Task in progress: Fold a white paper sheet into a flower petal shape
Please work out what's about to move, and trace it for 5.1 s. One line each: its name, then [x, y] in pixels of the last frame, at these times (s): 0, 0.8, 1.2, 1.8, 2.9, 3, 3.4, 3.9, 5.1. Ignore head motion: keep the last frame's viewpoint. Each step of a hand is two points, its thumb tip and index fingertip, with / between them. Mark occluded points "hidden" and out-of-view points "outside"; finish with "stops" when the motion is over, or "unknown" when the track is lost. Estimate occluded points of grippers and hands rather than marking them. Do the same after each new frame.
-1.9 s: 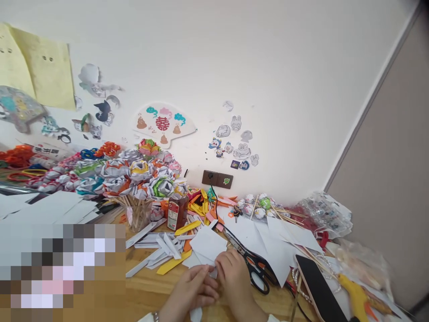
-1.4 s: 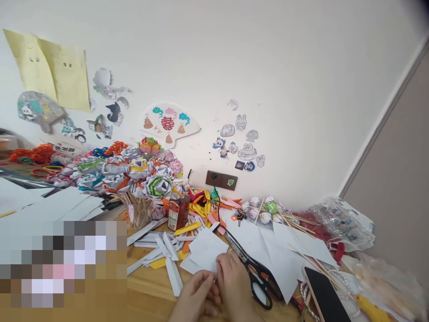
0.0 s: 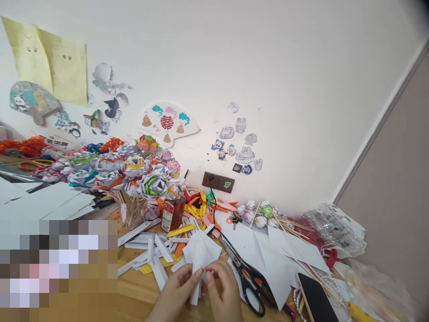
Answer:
white paper sheet: [198, 281] [203, 292] [201, 294] [200, 296] [202, 297] [203, 296] [204, 290] [208, 288] [214, 281]
left hand: [206, 269]/[203, 280] [216, 290]/[207, 301] [213, 282]/[209, 302] [214, 285]/[208, 299] [215, 286]/[206, 301] [215, 287]/[207, 303] [214, 286]/[206, 301] [214, 284]/[209, 302] [214, 285]/[209, 303]
right hand: [209, 273]/[204, 274] [207, 271]/[201, 276] [207, 270]/[200, 278] [210, 267]/[200, 278] [210, 270]/[201, 279] [212, 267]/[202, 278] [217, 262]/[207, 270] [205, 276]/[203, 275] [217, 263]/[207, 278]

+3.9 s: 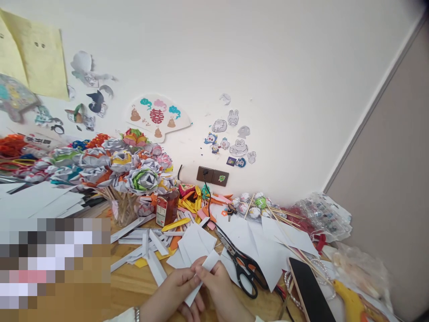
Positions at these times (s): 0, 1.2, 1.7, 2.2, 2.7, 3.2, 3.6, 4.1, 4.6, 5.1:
white paper sheet: [202, 277] [208, 270] [207, 275] [194, 291] [198, 285] [195, 269] [196, 261] [185, 260] [186, 262] [187, 265]
left hand: [207, 273]/[204, 290] [208, 274]/[204, 290] [206, 279]/[201, 297] [204, 271]/[203, 295] [204, 270]/[198, 291] [194, 255]/[190, 270] [191, 272]/[202, 255] [193, 255]/[195, 255] [194, 254]/[195, 256] [189, 255]/[186, 269]
right hand: [199, 266]/[197, 266] [210, 253]/[201, 268] unknown

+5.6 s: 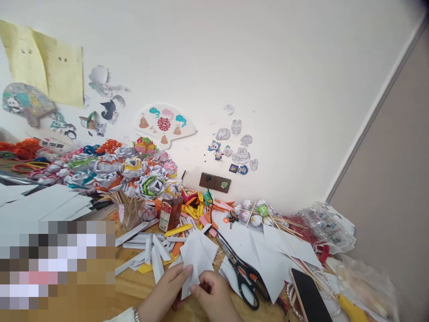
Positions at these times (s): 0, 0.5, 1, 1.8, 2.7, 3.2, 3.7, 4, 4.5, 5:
white paper sheet: [190, 276] [196, 267] stops
left hand: [196, 265]/[192, 281] [191, 272]/[197, 255] [194, 286]/[191, 289] [201, 277]/[193, 271] [191, 279]/[193, 268] [197, 277]/[200, 266] [196, 285]/[197, 270] [197, 281]/[194, 272] [198, 277]/[198, 266] [200, 279]/[197, 269]
right hand: [192, 287]/[201, 292] [197, 275]/[207, 290] [199, 271]/[205, 289] [196, 277]/[205, 291] [195, 279]/[199, 296] [198, 274]/[200, 291] [199, 271]/[201, 290] [198, 273]/[201, 290] [201, 270]/[202, 287] [198, 273]/[201, 290]

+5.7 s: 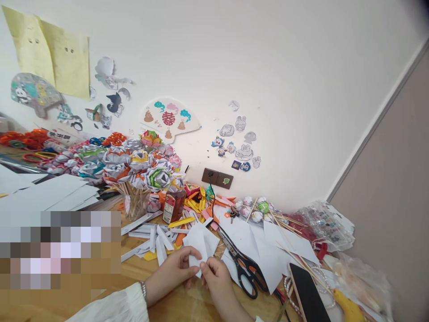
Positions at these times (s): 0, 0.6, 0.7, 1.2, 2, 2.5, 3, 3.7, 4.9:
left hand: [204, 267]/[200, 261] [201, 263]/[196, 257] [201, 262]/[197, 256] [197, 266]/[198, 255] [198, 263]/[198, 256] [195, 265]/[195, 259] [196, 263]/[195, 259] [193, 255]/[191, 263] [197, 257]/[192, 261]
right hand: [200, 261]/[206, 278] [196, 269]/[201, 284] [196, 267]/[201, 283] [197, 265]/[201, 285] [200, 261]/[204, 283] [200, 263]/[201, 283] [197, 270]/[202, 282] [199, 267]/[207, 284] [191, 276]/[196, 279]

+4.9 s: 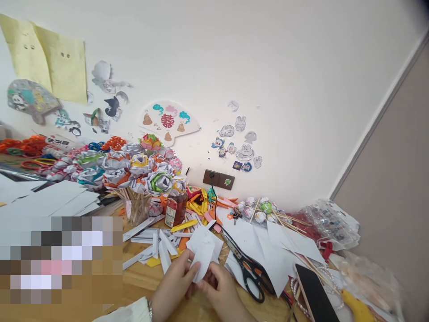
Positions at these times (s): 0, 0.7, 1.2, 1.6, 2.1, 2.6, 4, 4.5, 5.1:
left hand: [202, 262]/[196, 266] [195, 268]/[204, 253] [196, 283]/[202, 287] [200, 277]/[198, 281] [202, 279]/[198, 282] [205, 278]/[198, 262] [209, 281]/[207, 268] [208, 284]/[207, 269] [204, 286]/[206, 271]
right hand: [196, 282]/[201, 284] [206, 268]/[208, 277] [206, 269]/[206, 277] [205, 275]/[203, 278] [205, 271]/[207, 280] [203, 276]/[205, 282] [204, 272]/[207, 279] [204, 274]/[208, 279] [203, 275]/[211, 280]

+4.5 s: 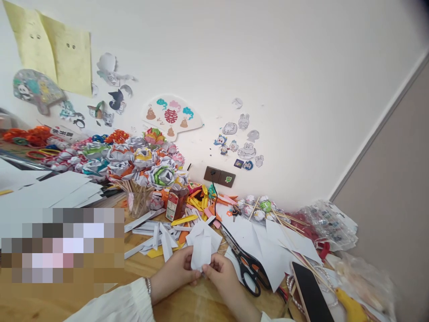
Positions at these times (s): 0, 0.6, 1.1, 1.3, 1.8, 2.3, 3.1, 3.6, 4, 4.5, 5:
left hand: [206, 276]/[205, 262] [203, 277]/[205, 263] [203, 277]/[206, 263] [201, 277]/[205, 264] [204, 280]/[207, 260] [203, 273]/[203, 268] [204, 272]/[202, 271] [203, 275]/[201, 274] [201, 265]/[197, 275] [204, 266]/[201, 272] [204, 264]/[199, 271]
right hand: [202, 266]/[206, 271] [202, 267]/[209, 272] [201, 267]/[210, 273] [201, 265]/[208, 274] [204, 260]/[207, 276] [203, 265]/[209, 279] [203, 267]/[208, 280] [202, 267]/[207, 282] [203, 266]/[209, 279] [202, 267]/[209, 280] [196, 278]/[203, 284]

